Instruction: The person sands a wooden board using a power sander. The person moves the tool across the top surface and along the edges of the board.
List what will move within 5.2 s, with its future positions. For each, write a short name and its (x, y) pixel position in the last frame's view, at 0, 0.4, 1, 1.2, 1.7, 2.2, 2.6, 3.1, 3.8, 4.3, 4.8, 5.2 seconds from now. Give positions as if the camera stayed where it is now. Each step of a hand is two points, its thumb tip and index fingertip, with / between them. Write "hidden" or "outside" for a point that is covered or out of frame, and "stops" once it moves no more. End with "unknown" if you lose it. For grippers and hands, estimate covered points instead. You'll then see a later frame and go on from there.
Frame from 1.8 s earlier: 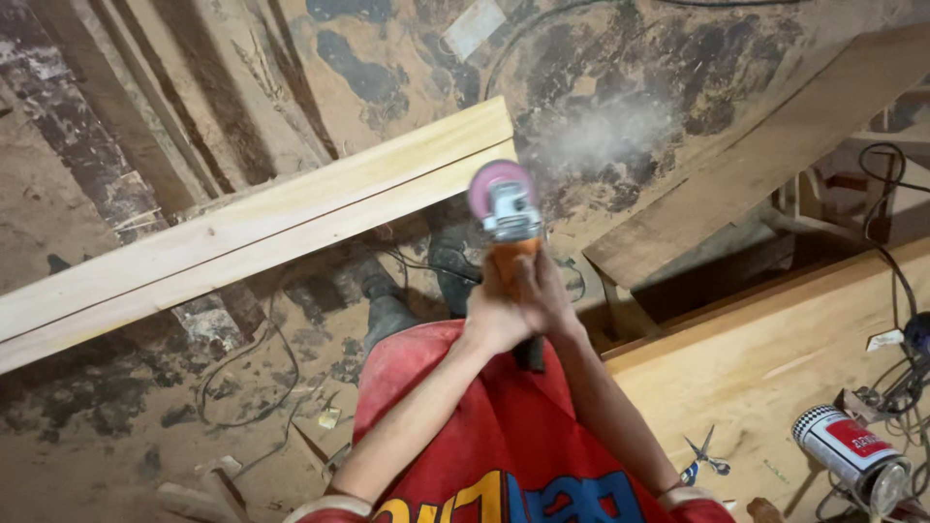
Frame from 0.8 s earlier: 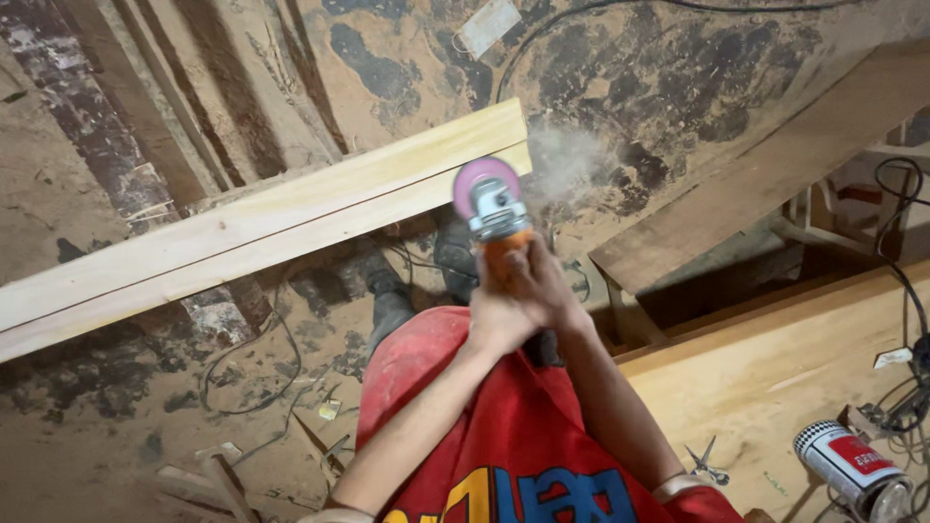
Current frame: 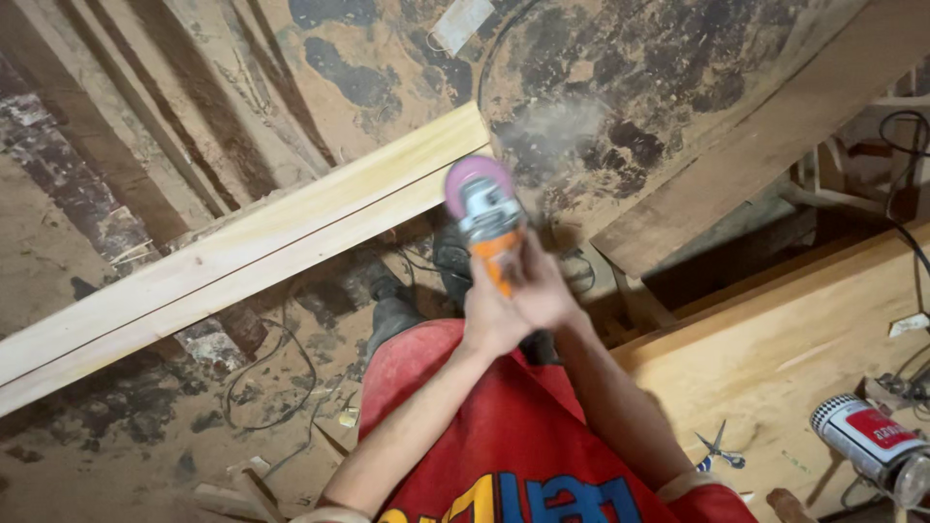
orange angle grinder sander: (496, 241) (540, 251) (436, 358) (381, 380) (338, 370) (280, 366) (120, 398) (112, 381) (330, 277) (427, 228) (316, 240) (142, 299)
long pale wooden board: (225, 264) (225, 264) (225, 264) (13, 261) (41, 192) (51, 211) (14, 302) (42, 318) (129, 281) (155, 277) (141, 280) (90, 294)
left hand: (547, 298)/(489, 242) (545, 333)/(518, 290) (57, 304)/(17, 253) (16, 272)/outside outside/(2, 211) (9, 262)/(7, 236) outside (32, 352)/outside (18, 346)/outside outside (23, 342)/outside outside
right hand: (504, 251)/(505, 234) (517, 267)/(517, 270) (413, 371)/(426, 346) (358, 392)/(373, 362) (311, 384)/(324, 368) (251, 380)/(270, 358) (93, 419)/(130, 390) (102, 409)/(138, 374) (309, 294)/(336, 263) (400, 246)/(424, 228) (294, 262)/(318, 237) (119, 320)/(156, 282)

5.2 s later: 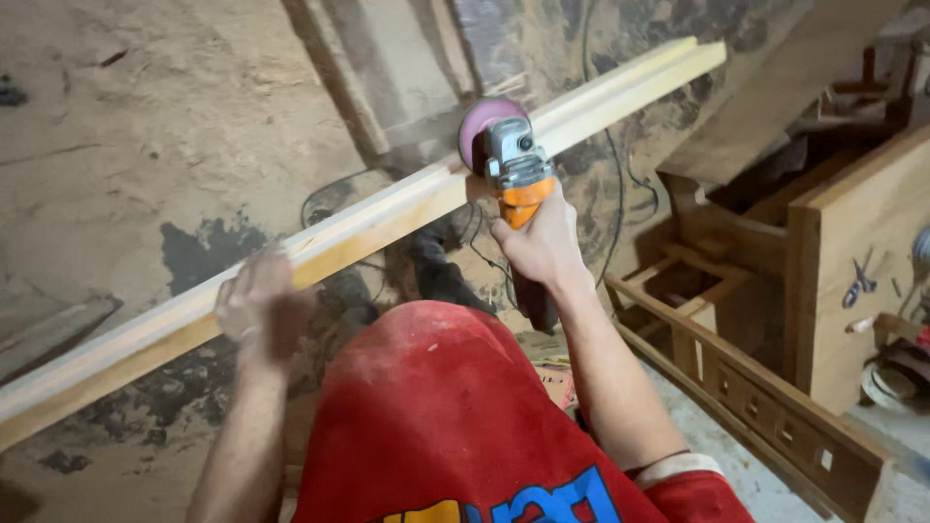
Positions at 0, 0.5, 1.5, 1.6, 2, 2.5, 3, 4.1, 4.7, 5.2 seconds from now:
orange angle grinder sander: (523, 196) (429, 261) (744, 128) (751, 114) (543, 211) (284, 359) (272, 406) (367, 369) outside (58, 509)
long pale wooden board: (327, 247) (329, 240) (341, 257) (341, 248) (324, 250) (209, 279) stops
left hand: (288, 274)/(280, 250) (289, 277)/(272, 253) (291, 287)/(263, 278) (287, 289)/(265, 279) (331, 307)/(287, 277) (353, 411)/(333, 371) (310, 417)/(339, 398) (405, 449)/(356, 372) outside/(54, 498) outside/(121, 486)
right hand: (500, 219)/(529, 181) (440, 289)/(460, 247) (716, 138)/(721, 127) (715, 132)/(720, 122) (516, 230)/(538, 194) (260, 395)/(293, 349) (243, 462)/(272, 414) (342, 387)/(349, 359) outside outside/(36, 508)

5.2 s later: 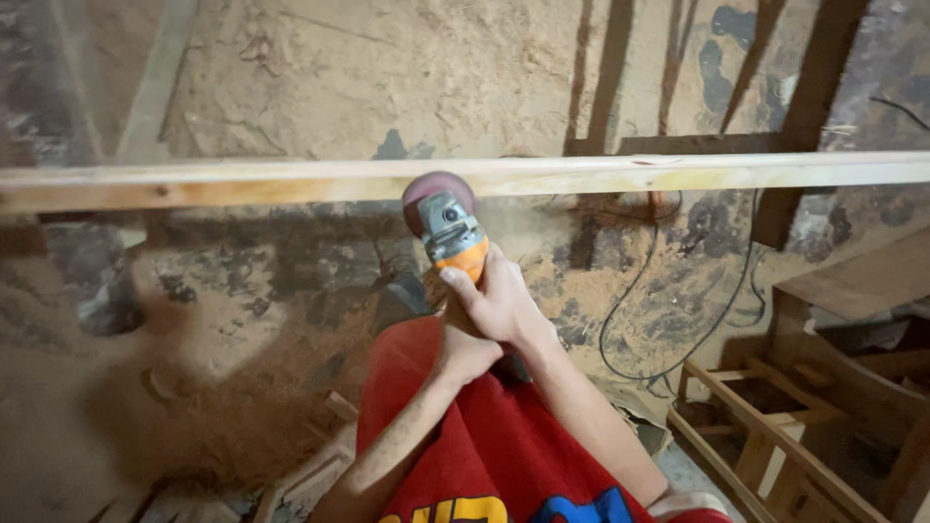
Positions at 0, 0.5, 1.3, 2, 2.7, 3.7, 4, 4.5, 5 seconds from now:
orange angle grinder sander: (459, 257) (581, 258) (683, 244) (402, 257) (351, 273) (633, 285) (674, 294) (600, 313) (395, 266)
left hand: (511, 324)/(485, 271) (612, 337)/(585, 271) (670, 333)/(651, 261) (452, 333)/(408, 273) (412, 338)/(365, 278) (627, 370)/(604, 307) (654, 377)/(659, 326) (577, 399)/(575, 346) (407, 355)/(397, 291)
right hand: (447, 270)/(461, 243) (576, 267)/(580, 248) (680, 243)/(665, 249) (378, 270)/(386, 254) (320, 286)/(333, 261) (625, 286)/(616, 285) (660, 292)/(648, 294) (623, 325)/(613, 304) (372, 268)/(387, 250)

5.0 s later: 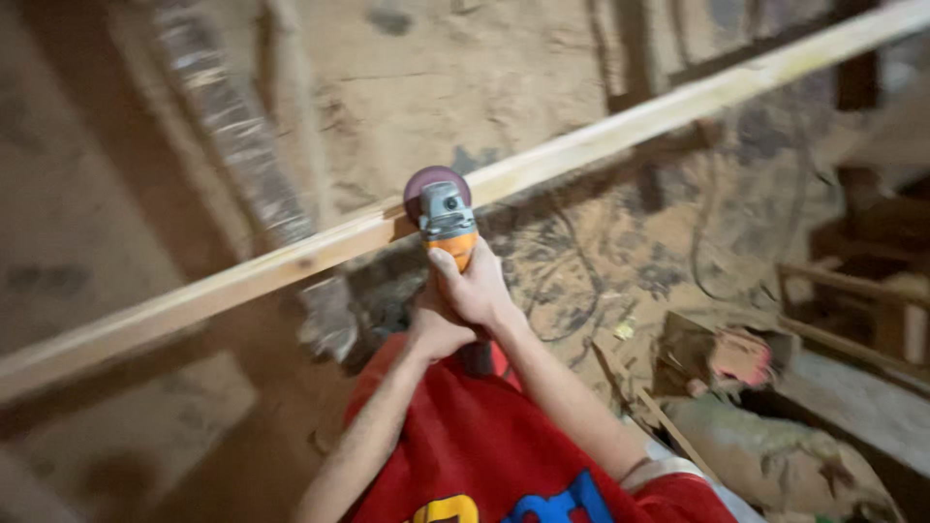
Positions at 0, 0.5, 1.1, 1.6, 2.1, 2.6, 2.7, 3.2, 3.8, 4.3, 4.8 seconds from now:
orange angle grinder sander: (452, 247) (301, 305) (422, 278) (404, 283) (182, 351) (71, 391) (115, 392) (275, 353) (360, 314) (119, 394) outside
left hand: (484, 326)/(459, 272) (386, 348)/(366, 318) (465, 353)/(439, 293) (425, 370)/(400, 298) (239, 418)/(209, 360) (164, 423)/(133, 387) (194, 432)/(162, 388) (329, 431)/(291, 354) (367, 410)/(355, 335) (176, 472)/(139, 398) (45, 496)/outside
right hand: (433, 251)/(441, 234) (274, 332)/(324, 300) (398, 291)/(418, 267) (385, 282)/(392, 275) (131, 367)/(158, 343) (15, 426)/(70, 377) (61, 421)/(106, 380) (235, 365)/(258, 338) (351, 310)/(354, 309) (80, 411)/(107, 388) outside

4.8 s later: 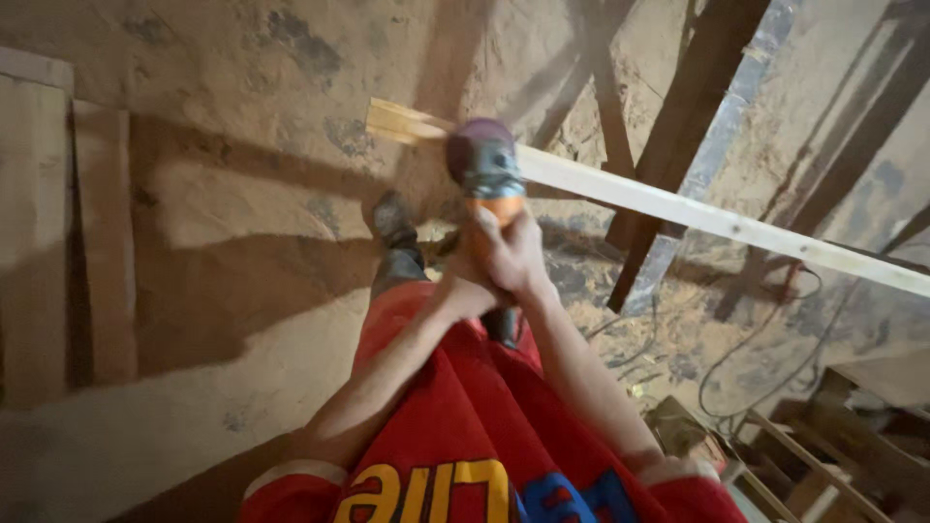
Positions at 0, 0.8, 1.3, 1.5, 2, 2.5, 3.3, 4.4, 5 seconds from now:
orange angle grinder sander: (494, 208) (554, 230) (482, 218) (569, 255) (665, 274) (633, 242) (471, 199) (739, 303) (758, 385)
left hand: (517, 295)/(489, 226) (572, 306)/(554, 244) (536, 288)/(515, 245) (588, 335)/(575, 276) (657, 354)/(651, 292) (611, 323)/(606, 250) (508, 283)/(499, 233) (712, 364)/(713, 325) (763, 350)/(770, 324)
right hand: (482, 213)/(486, 205) (542, 227)/(536, 246) (481, 228)/(499, 206) (564, 259)/(566, 241) (669, 271)/(663, 267) (636, 236)/(621, 232) (466, 208)/(492, 186) (752, 305)/(738, 300) (769, 391)/(753, 371)

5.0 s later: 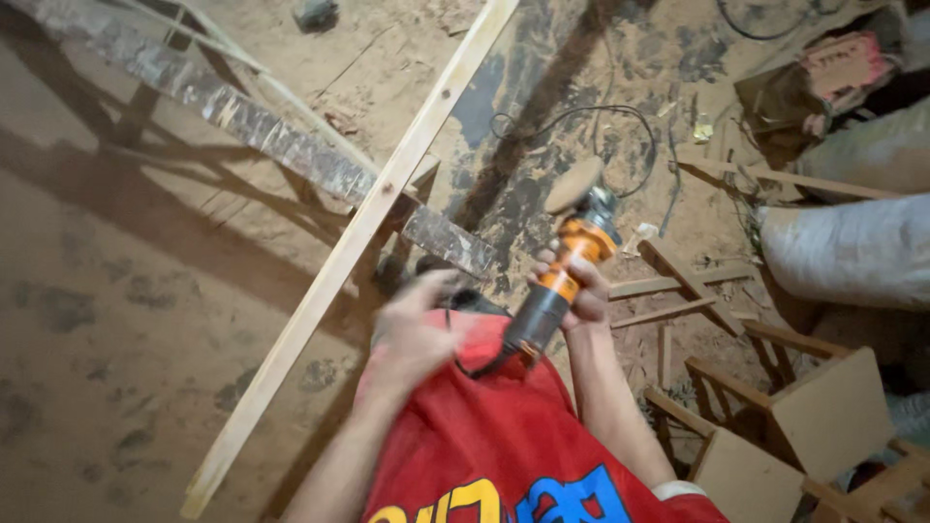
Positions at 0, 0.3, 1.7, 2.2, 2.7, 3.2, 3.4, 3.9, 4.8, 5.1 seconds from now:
orange angle grinder sander: (568, 264) (625, 279) (670, 269) (641, 258) (628, 274) (454, 309) (347, 387) (239, 486) (293, 408) (250, 468)
long pale wooden board: (429, 119) (449, 91) outside outside outside (316, 64) (306, 142) (331, 147) (333, 128) (331, 129)
left hand: (470, 316)/(451, 274) (339, 316)/(289, 277) (317, 316)/(300, 294) (336, 286)/(319, 267) (313, 269)/(296, 244) (224, 440)/(201, 443) (233, 473)/(200, 473) (231, 432)/(206, 426) (233, 429)/(201, 427) (235, 424)/(209, 415)
right hand: (575, 265)/(558, 245) (646, 295)/(616, 263) (695, 277)/(664, 239) (655, 278)/(635, 239) (638, 281)/(625, 243) (450, 329)/(444, 288) (345, 412)/(338, 370) (253, 509)/(243, 473) (292, 434)/(293, 401) (260, 485)/(250, 448)

